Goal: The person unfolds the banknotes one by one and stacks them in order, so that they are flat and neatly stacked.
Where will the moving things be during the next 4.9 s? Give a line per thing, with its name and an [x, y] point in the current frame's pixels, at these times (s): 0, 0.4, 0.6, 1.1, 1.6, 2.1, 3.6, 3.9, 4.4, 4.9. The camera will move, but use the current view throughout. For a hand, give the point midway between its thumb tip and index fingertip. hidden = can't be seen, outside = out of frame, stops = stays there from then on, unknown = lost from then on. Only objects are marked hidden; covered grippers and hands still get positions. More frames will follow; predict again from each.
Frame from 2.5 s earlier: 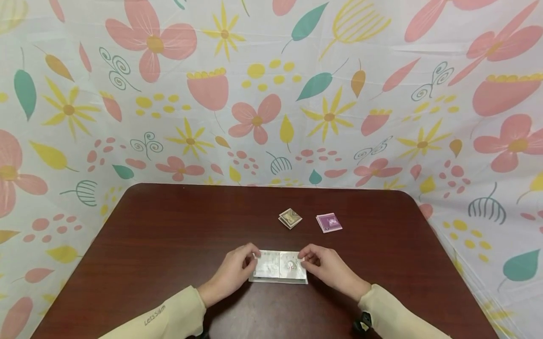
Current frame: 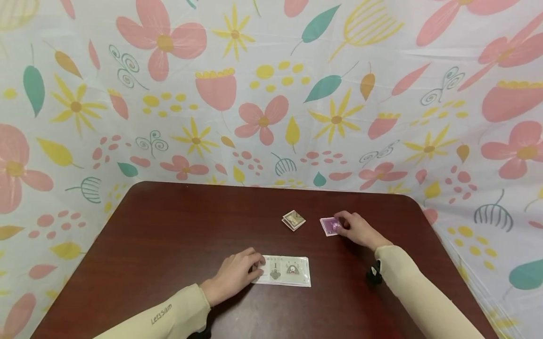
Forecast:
purple banknote: [332, 226] [335, 227] [335, 228] [333, 231] [329, 234] [318, 243] [290, 261] [289, 259] stops
left hand: [273, 269] [273, 269] [273, 268] [272, 268] [272, 268] [272, 267] [288, 260] [287, 258] [284, 254] [283, 256]
right hand: [345, 224] [348, 228] [349, 227] [352, 226] [348, 228] [337, 237] [309, 253] [307, 252] [310, 243] [309, 247]

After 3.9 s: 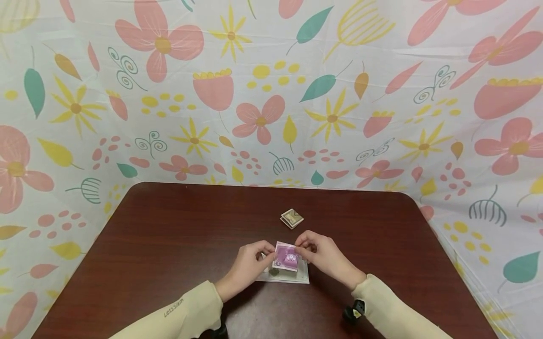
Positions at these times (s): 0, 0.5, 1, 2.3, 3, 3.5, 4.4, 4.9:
purple banknote: [287, 256] [283, 254] [283, 258] [282, 258] [281, 265] stops
left hand: [285, 255] [282, 251] [281, 253] [270, 254] [271, 263] stops
right hand: [305, 249] [308, 240] [307, 244] [313, 254] [309, 263] [308, 264] [307, 263] [311, 232]

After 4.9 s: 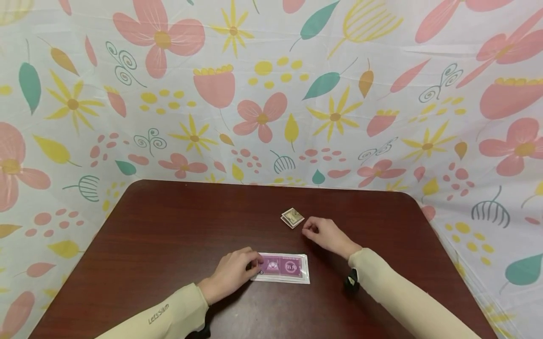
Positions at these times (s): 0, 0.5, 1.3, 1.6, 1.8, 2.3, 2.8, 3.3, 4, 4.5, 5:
tan banknote: [293, 218] [292, 218] [294, 217] [294, 222] [295, 224] [294, 231] [292, 239] [285, 245] [284, 246] stops
left hand: [270, 266] [271, 266] [271, 265] [271, 266] [271, 267] [271, 266] [271, 260] [280, 249] [282, 247] stops
right hand: [312, 232] [306, 213] [307, 215] [310, 217] [311, 219] [309, 224] [306, 231] [300, 237] stops

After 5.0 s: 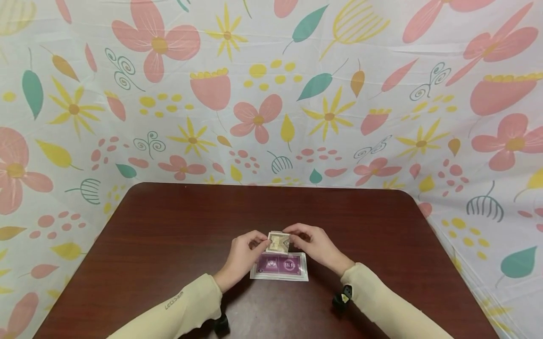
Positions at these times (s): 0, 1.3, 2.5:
tan banknote: [278, 242] [276, 238] [279, 259]
left hand: [279, 242] [271, 234] [271, 258]
right hand: [295, 236] [298, 234] [305, 257]

